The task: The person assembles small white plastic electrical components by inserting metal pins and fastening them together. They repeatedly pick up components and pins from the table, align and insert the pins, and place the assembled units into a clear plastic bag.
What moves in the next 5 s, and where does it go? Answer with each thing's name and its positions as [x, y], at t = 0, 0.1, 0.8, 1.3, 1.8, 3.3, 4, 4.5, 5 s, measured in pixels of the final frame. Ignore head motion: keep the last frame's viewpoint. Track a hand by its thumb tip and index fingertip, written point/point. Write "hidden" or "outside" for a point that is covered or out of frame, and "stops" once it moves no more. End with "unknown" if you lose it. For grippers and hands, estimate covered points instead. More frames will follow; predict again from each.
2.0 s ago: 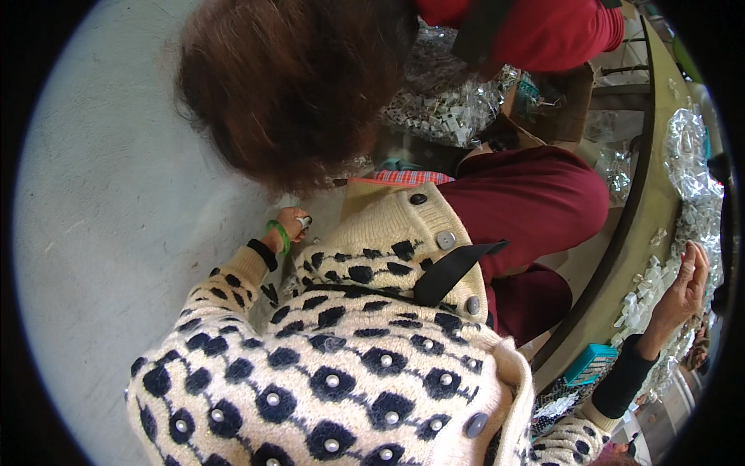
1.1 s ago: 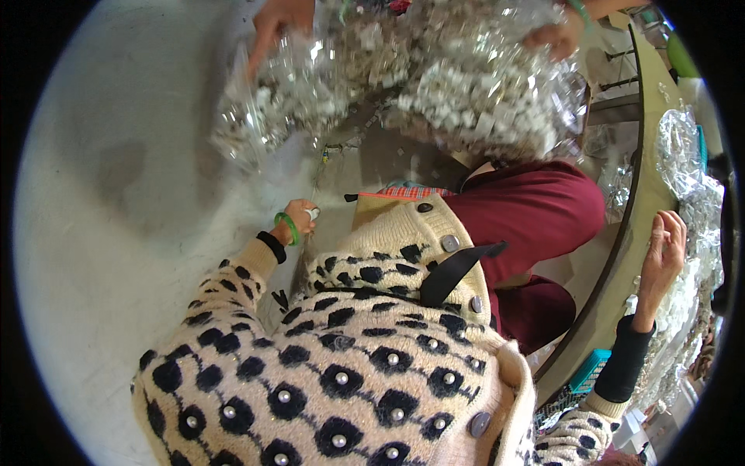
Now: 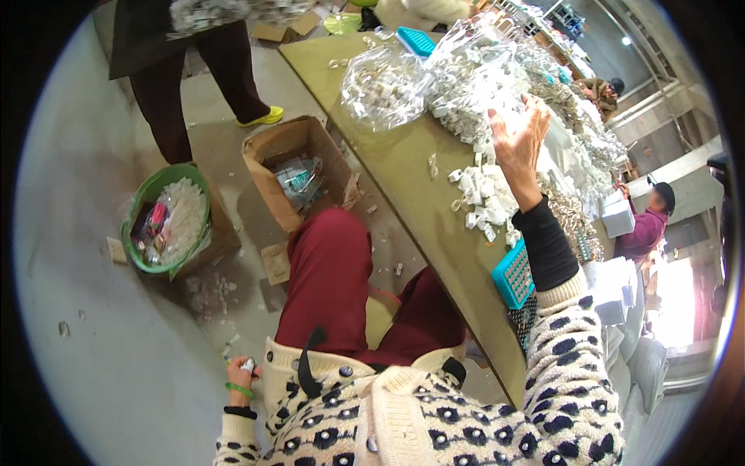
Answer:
partly filled clear plastic bag of wired units: [382, 89] [382, 89] [382, 89] [382, 89] [382, 89] [385, 92] [392, 102] [392, 89] [399, 101]
full clear plastic bag of white units: [471, 84] [471, 84] [461, 91] [463, 101] [478, 55] [438, 53] [438, 53] hidden hidden
left hand: [250, 359]/[251, 359] [250, 361]/[251, 360] [248, 362]/[249, 360] [239, 361]/[241, 358] [239, 363]/[240, 361] [350, 92]/[366, 70] [354, 90]/[372, 79] [342, 56]/[351, 46] [349, 55]/[344, 41]
right hand: [491, 112]/[518, 96] [491, 97]/[520, 86] [468, 90]/[494, 85] [472, 80]/[484, 74] [517, 21]/[511, 17] [387, 84]/[399, 101] [424, 70]/[432, 68] [464, 68]/[461, 74] [467, 92]/[464, 100]

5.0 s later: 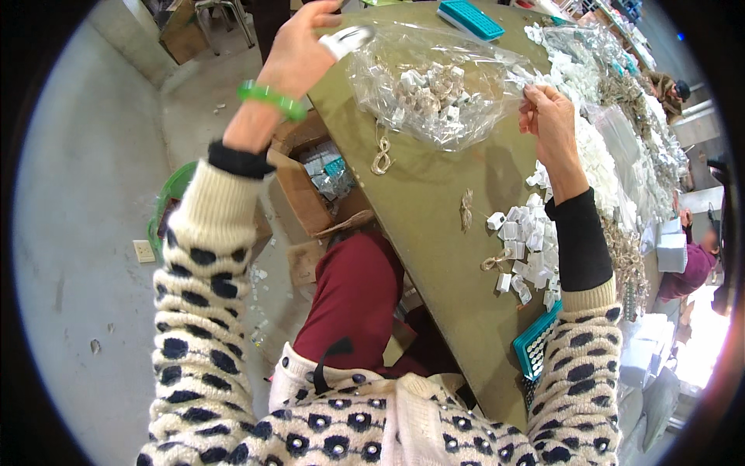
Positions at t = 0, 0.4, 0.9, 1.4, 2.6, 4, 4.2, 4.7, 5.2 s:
partly filled clear plastic bag of wired units: [433, 93] [434, 86] [437, 101] [453, 145] [451, 148] [451, 148] [451, 148] [451, 148] [451, 141]
figure-eight wire bundle: [381, 156] [387, 149] [390, 148] [356, 124] [448, 67] [418, 23] [387, 16] [380, 29] [380, 29]
small coiled wire bundle: hidden hidden hidden [461, 47] [460, 61] [427, 15] [399, 17] [385, 21] [385, 21]
loose tangled wire piece: hidden hidden [485, 43] [485, 43] [496, 48] [509, 77] [510, 79] [493, 61] [463, 62]
left hand: [354, 37]/[347, 18] [386, 179]/[383, 168] [382, 164]/[376, 153] [329, 144]/[334, 132] [436, 66]/[444, 64] [405, 26]/[407, 24] [371, 26]/[375, 19] [352, 49]/[369, 35] [347, 92]/[352, 78]
right hand: [527, 88]/[523, 98] [521, 95]/[534, 65] [467, 153]/[468, 149] [491, 221]/[491, 202] [496, 52]/[494, 56] [514, 75]/[509, 77] [512, 75]/[508, 77] [495, 65]/[494, 68] [508, 54]/[504, 60]

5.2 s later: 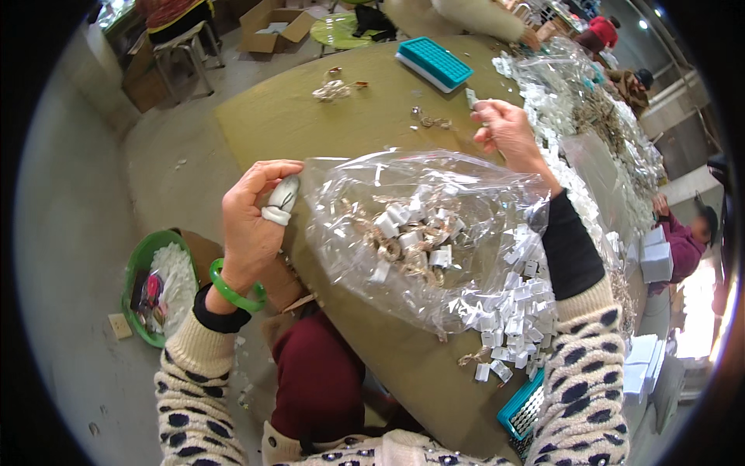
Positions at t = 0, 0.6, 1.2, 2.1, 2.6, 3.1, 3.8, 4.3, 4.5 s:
partly filled clear plastic bag of wired units: [417, 235] [423, 226] [413, 214] [375, 192] stops
white plastic case with wire bundle: hidden [467, 343] [467, 343] [467, 343] [467, 343] [468, 354] outside outside outside
left hand: [293, 187]/[298, 169] [378, 278]/[382, 261] [371, 189]/[379, 180] [454, 391]/[444, 388] [415, 366]/[435, 352] [426, 332]/[436, 325] outside outside/[494, 460] outside/[494, 457]
right hand: [478, 104]/[473, 110] [478, 156]/[490, 153] [446, 243]/[472, 228] [458, 449]/[473, 440] outside [445, 465]/[459, 456] outside/[474, 464] outside/[495, 465] outside/[489, 463]

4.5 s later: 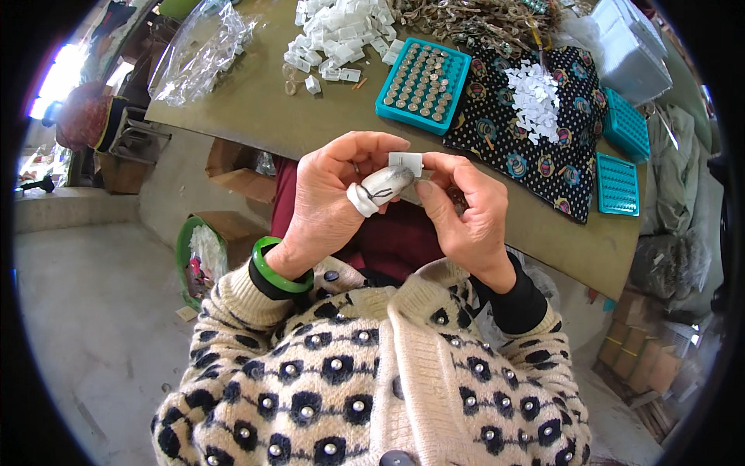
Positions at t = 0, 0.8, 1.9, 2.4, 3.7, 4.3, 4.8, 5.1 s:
white plastic case with wire bundle: [405, 164] [144, 45] hidden hidden hidden hidden hidden hidden
white plastic case with wire bundle: [312, 85] [312, 85] [223, 45] hidden hidden hidden hidden hidden
white hinged plastic case: [341, 75] [341, 75] [341, 75] [341, 75] [392, 141] [327, 107] [333, 91] [356, 105]
left hand: [404, 176]/[404, 142] [158, 62]/[160, 39] [215, 60]/[211, 59] [267, 76]/[268, 58] [376, 151]/[385, 143] [328, 126]/[325, 107] [323, 116]/[326, 95] [333, 116]/[332, 89]
right hand: [423, 180]/[419, 163] [374, 171]/[372, 153] [357, 175]/[351, 174] [360, 197]/[353, 192] [398, 141]/[396, 126] [442, 167]/[441, 156] [496, 70]/[493, 64] outside

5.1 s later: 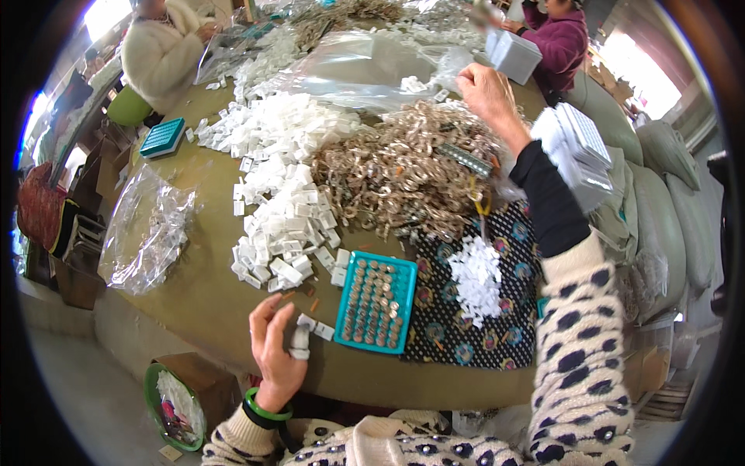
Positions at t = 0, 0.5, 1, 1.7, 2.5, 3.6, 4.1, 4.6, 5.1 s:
thin translucent white plastic bag: [449, 68] [456, 69] [398, 20] [153, 289] [171, 366] [135, 350] [126, 369] [166, 333] [247, 237]
figure-eight wire bundle: hidden hidden hidden hidden [111, 229] [100, 310] hidden hidden hidden
small coiled wire bundle: hidden hidden hidden hidden [107, 223] [93, 305] hidden hidden hidden
left hand: [295, 326]/[290, 306] [314, 342]/[309, 322] [306, 332]/[302, 321] [131, 304]/[127, 287] [148, 365]/[149, 363] [111, 349]/[112, 343] [114, 382]/[113, 370] [132, 397]/[132, 371] [214, 304]/[211, 287]
right hand: [461, 76]/[460, 81] [461, 98]/[457, 97] [436, 18]/[443, 2] [246, 290]/[224, 275] [113, 165]/[115, 160] [83, 317]/[77, 317] [138, 371]/[132, 360] [163, 308]/[164, 303] [232, 201]/[238, 197]

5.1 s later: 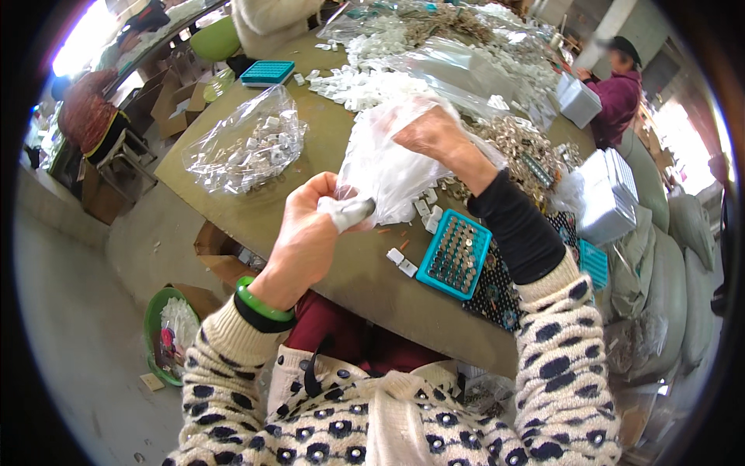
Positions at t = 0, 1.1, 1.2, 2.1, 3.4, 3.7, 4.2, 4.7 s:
thin translucent white plastic bag: [393, 161] [308, 83] [312, 77] [298, 88] [307, 86] stops
left hand: [360, 198]/[356, 186] [295, 223]/[293, 210] [296, 224]/[294, 212] [296, 221]/[296, 211] [295, 227]/[293, 209] [300, 226]/[294, 204] stops
right hand: [380, 134]/[379, 134] [306, 90]/[311, 94] [314, 81]/[318, 86] [309, 93]/[307, 94] [471, 331]/[473, 333] [464, 338]/[466, 339] [466, 344]/[465, 345] [470, 341]/[469, 341]

